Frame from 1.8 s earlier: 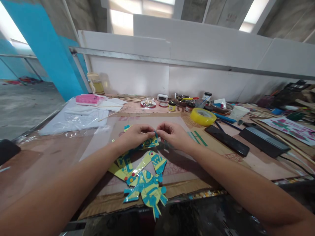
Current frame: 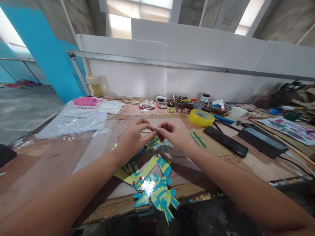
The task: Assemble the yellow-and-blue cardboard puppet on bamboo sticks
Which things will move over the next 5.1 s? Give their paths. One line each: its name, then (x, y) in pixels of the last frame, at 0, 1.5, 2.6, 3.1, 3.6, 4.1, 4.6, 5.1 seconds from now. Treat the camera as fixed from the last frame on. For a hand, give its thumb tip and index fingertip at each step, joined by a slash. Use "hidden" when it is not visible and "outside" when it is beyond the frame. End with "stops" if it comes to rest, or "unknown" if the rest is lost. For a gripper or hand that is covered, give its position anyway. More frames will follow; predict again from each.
yellow-and-blue cardboard puppet: (146, 172) (140, 172) (135, 173) (134, 170) (133, 169) stops
bamboo stick: hidden (183, 157) (181, 161) (178, 164) stops
right hand: (156, 129)/(158, 132) (158, 137)/(156, 138) (156, 131)/(156, 134) (155, 133)/(155, 136) (154, 135)/(156, 137) (155, 134)/(154, 135) (154, 137)/(154, 138) (153, 137)/(154, 138)

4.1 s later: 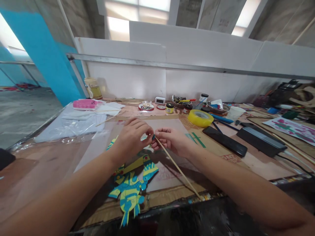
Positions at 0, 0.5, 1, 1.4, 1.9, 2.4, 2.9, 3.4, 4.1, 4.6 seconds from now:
yellow-and-blue cardboard puppet: (132, 170) (130, 170) (130, 171) (131, 169) (134, 165) (116, 155) (119, 154) stops
bamboo stick: (176, 165) (176, 166) (177, 167) (174, 152) (164, 132) (144, 129) (144, 128) (145, 128) (142, 128) (142, 128)
bamboo stick: hidden hidden hidden hidden hidden (153, 139) (165, 140) stops
bamboo stick: (105, 121) (105, 121) (105, 121) (105, 121) (105, 121) (112, 116) (116, 113) (119, 111) (133, 113) (131, 113)
left hand: (151, 132)/(150, 135) (153, 137)/(151, 139) (152, 136)/(150, 138) (150, 132)/(150, 133) (148, 131)/(149, 131) (128, 123)/(130, 123) (103, 115)/(104, 116) (116, 115)/(114, 113) (126, 119)/(125, 121) (126, 119)/(127, 122)
right hand: (153, 135)/(153, 136) (153, 138)/(153, 139) (152, 138)/(153, 139) (152, 136)/(153, 135) (157, 134)/(154, 133) (161, 136)/(158, 135) (161, 138)/(158, 138) (161, 140)/(159, 140) (167, 123)/(167, 125) (158, 104)/(159, 100)

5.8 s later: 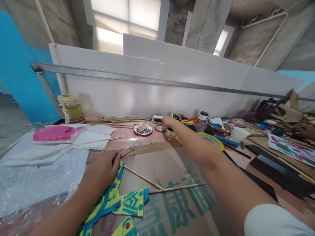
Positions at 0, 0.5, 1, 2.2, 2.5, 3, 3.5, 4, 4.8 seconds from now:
bamboo stick: (126, 150) (126, 149) (126, 149) (196, 228) (186, 229) (180, 219) (180, 215) (180, 213) (188, 229)
left hand: (119, 155)/(119, 158) (119, 155)/(119, 159) (119, 155)/(119, 158) (170, 218)/(163, 216) (168, 230)/(164, 226) (167, 227)/(163, 233) (169, 226)/(168, 224) (170, 226)/(166, 221) (159, 227)/(157, 225)

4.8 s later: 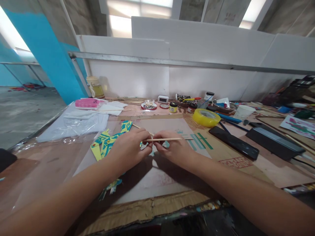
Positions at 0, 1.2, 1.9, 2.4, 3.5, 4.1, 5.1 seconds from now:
bamboo stick: (163, 140) (164, 140) (153, 129) (157, 125) (155, 125) (155, 125) (165, 122)
left hand: (149, 145)/(149, 146) (149, 143)/(151, 144) (150, 138)/(149, 141) (148, 130)/(145, 137) (143, 128)/(141, 130) (143, 127)/(142, 129) (149, 136)/(151, 131)
right hand: (154, 143)/(151, 144) (156, 143)/(155, 143) (155, 138)/(156, 139) (163, 128)/(164, 131) (168, 123)/(172, 126) (168, 123)/(172, 126) (183, 108)/(187, 110)

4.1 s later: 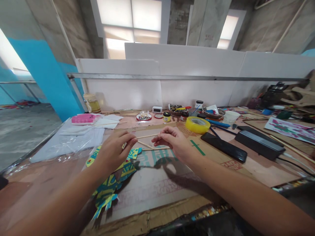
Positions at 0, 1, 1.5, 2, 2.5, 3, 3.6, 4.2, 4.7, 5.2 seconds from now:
yellow-and-blue cardboard puppet: (116, 176) (116, 176) (114, 180) (125, 179) (126, 173) (126, 176) (127, 177) (132, 180) stops
bamboo stick: (146, 145) (146, 145) (146, 145) (134, 140) (131, 141) (128, 141) stops
bamboo stick: (148, 136) (156, 133) (165, 131) (185, 148) (188, 152) (189, 156) (187, 156) (184, 155) (182, 153) (180, 150)
left hand: (137, 140)/(136, 141) (142, 147)/(145, 143) (124, 177)/(136, 157) (144, 162)/(148, 150) (144, 147)/(143, 147) (147, 148)/(143, 145) (148, 149)/(146, 144) (146, 152)/(147, 153) (146, 152)/(144, 154) (146, 155)/(143, 157)
right hand: (158, 134)/(163, 137) (171, 120)/(174, 121) (164, 130)/(168, 129) (153, 155)/(152, 156) (154, 150)/(153, 151) (153, 151)/(152, 151) (154, 154)/(151, 154) (151, 151)/(150, 150) (150, 150)/(148, 152) (149, 153)/(149, 156)

